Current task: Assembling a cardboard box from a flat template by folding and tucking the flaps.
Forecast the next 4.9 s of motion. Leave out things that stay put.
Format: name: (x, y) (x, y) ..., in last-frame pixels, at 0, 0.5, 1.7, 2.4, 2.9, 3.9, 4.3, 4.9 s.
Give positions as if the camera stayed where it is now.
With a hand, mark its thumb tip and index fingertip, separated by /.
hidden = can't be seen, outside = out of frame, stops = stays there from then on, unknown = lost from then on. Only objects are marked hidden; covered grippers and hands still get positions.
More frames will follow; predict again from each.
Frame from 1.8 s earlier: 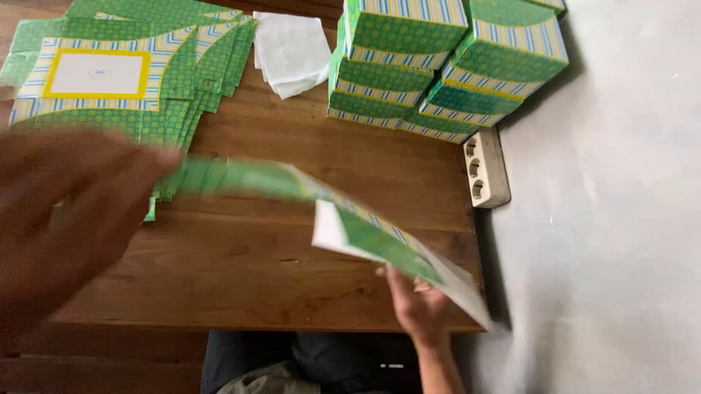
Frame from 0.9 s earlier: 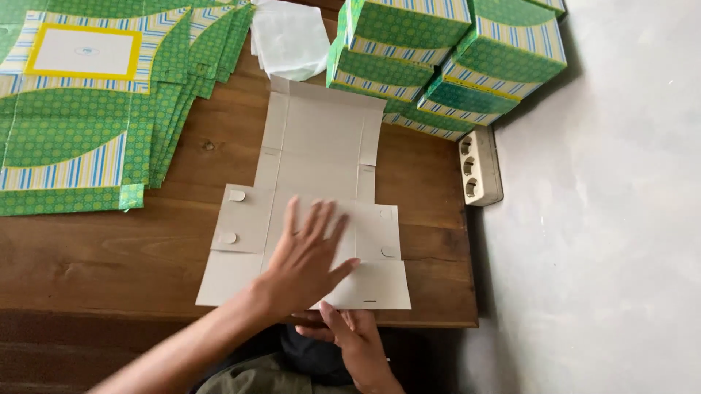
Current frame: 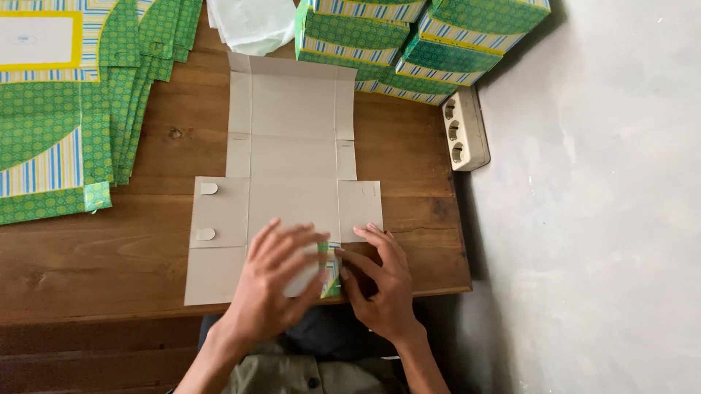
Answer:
left hand: (327, 273)/(332, 258) (324, 293)/(321, 267) (325, 289)/(327, 268) (326, 290)/(328, 268) (325, 288)/(326, 269) (318, 293)/(323, 270) (221, 310)/(184, 271) (221, 297)/(182, 264)
right hand: (348, 269)/(339, 250) (339, 280)/(349, 231) (342, 286)/(351, 243) (343, 226)/(354, 192) (343, 285)/(355, 242) (335, 266)/(336, 230) (317, 264)/(283, 229) (315, 267)/(282, 229)

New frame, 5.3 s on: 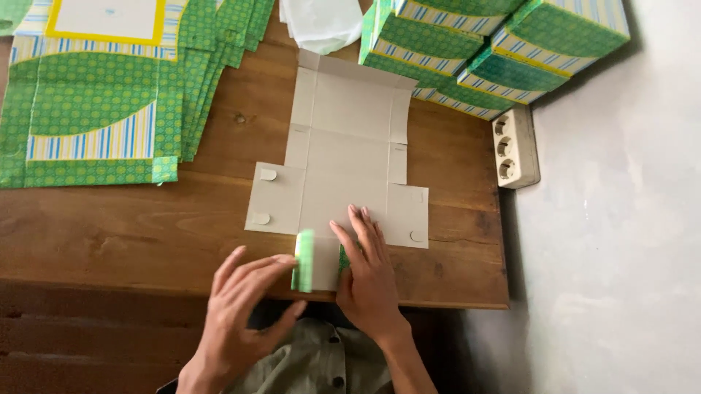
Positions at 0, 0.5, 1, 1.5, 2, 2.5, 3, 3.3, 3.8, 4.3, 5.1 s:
green patterned cardboard box template: (345, 178) (355, 179) (357, 182) (358, 182) (358, 182) (358, 183) (359, 184) (358, 185) (360, 185) (361, 184) (366, 188)
left hand: (302, 300)/(293, 264) (324, 280)/(329, 257) (321, 264)/(325, 220) (322, 287)/(328, 221) (314, 244)/(322, 215) (316, 311)/(330, 226) (321, 261)/(329, 223) (319, 240)/(325, 219) (321, 300)/(330, 228) (305, 294)/(330, 244) (303, 260)/(290, 257)
right hand: (354, 266)/(334, 225) (339, 269)/(345, 224) (342, 268)/(343, 227) (341, 268)/(343, 227) (341, 269)/(344, 227) (341, 269)/(344, 228) (342, 269)/(345, 228) (341, 269)/(345, 229) (364, 272)/(353, 240) (417, 281)/(384, 243) (434, 264)/(456, 259)

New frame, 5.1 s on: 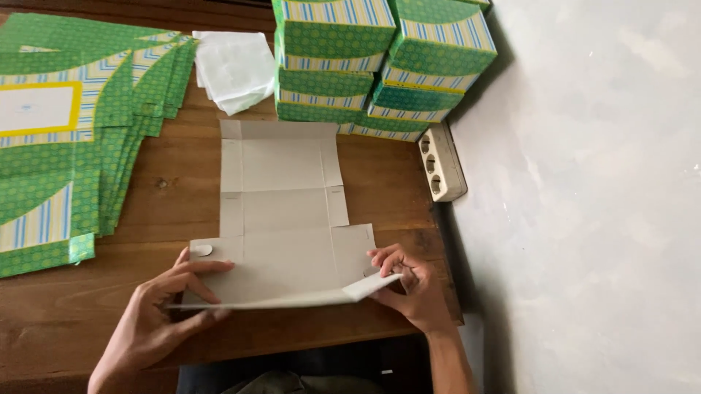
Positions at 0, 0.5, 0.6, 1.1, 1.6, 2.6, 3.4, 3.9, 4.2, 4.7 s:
left hand: (226, 313)/(213, 311) (236, 288)/(211, 262) (253, 296)/(224, 267) (321, 306)/(282, 250) (325, 313)/(300, 260) (327, 316)/(312, 262) stops
right hand: (369, 291)/(388, 282) (353, 265)/(364, 267) (351, 265)/(362, 264) (322, 286)/(336, 249) (331, 283)/(322, 255) (330, 264)/(360, 223) (330, 283)/(355, 240) (335, 272)/(361, 231) (330, 236)/(355, 200) (334, 289)/(356, 247)

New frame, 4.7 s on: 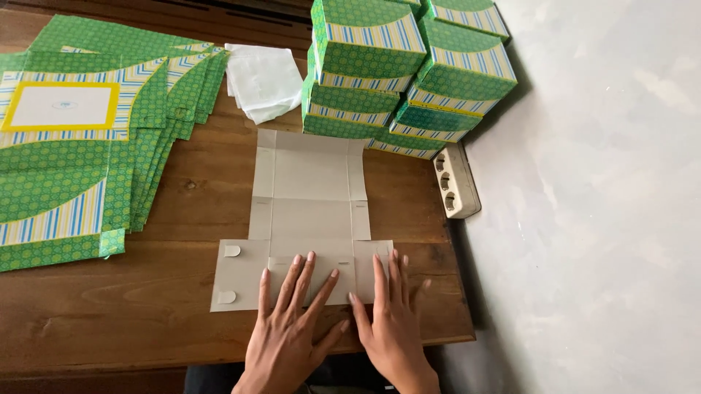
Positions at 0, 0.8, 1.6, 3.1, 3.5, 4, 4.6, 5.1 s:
left hand: (347, 322)/(338, 269) (346, 323)/(337, 272) (269, 305)/(269, 285) (267, 306)/(257, 255) (267, 259)/(255, 230) (268, 293)/(256, 252) (268, 306)/(255, 264) (263, 266)/(257, 245)
right hand: (352, 298)/(376, 257) (350, 260)/(372, 225) (309, 302)/(290, 269) stops

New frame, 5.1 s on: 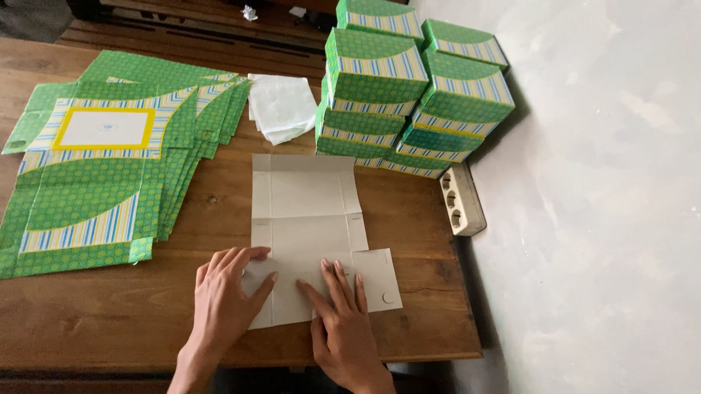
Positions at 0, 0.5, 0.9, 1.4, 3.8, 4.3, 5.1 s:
green patterned cardboard box template: (310, 241) (309, 240) (311, 242) (311, 246) (310, 257) (313, 260) (326, 273)
left hand: (273, 276)/(268, 255) (277, 317)/(270, 277) (317, 324)/(273, 268) (300, 319)/(281, 273) (405, 335)/(416, 336) (406, 346)/(404, 307) (330, 323)/(322, 254)
right hand: (317, 311)/(299, 282) (315, 310)/(298, 281) (318, 321)/(333, 271) (395, 305)/(391, 291) unknown

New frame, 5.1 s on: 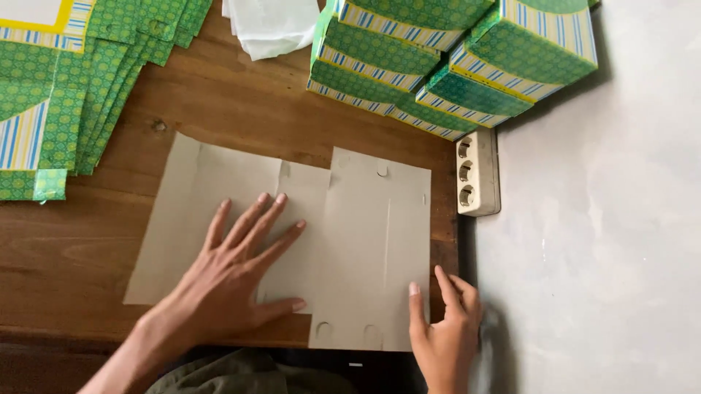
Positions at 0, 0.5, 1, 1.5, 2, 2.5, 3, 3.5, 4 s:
green patterned cardboard box template: (307, 243) (313, 256) (320, 253) (300, 252) (244, 256) (255, 252) (266, 265) stops
left hand: (303, 305)/(304, 224) (307, 314)/(307, 235) (305, 316)/(304, 236) (297, 297)/(299, 233) (102, 249)/(129, 208) (294, 290)/(301, 238) (312, 309)/(312, 250) stops
right hand: (414, 290)/(437, 267) (430, 293)/(437, 257) (458, 278)/(438, 251) (353, 282)/(338, 252) (282, 297)/(287, 260) (298, 296)/(300, 257) (324, 298)/(351, 254) (329, 246)/(363, 204) (339, 225)/(369, 187)

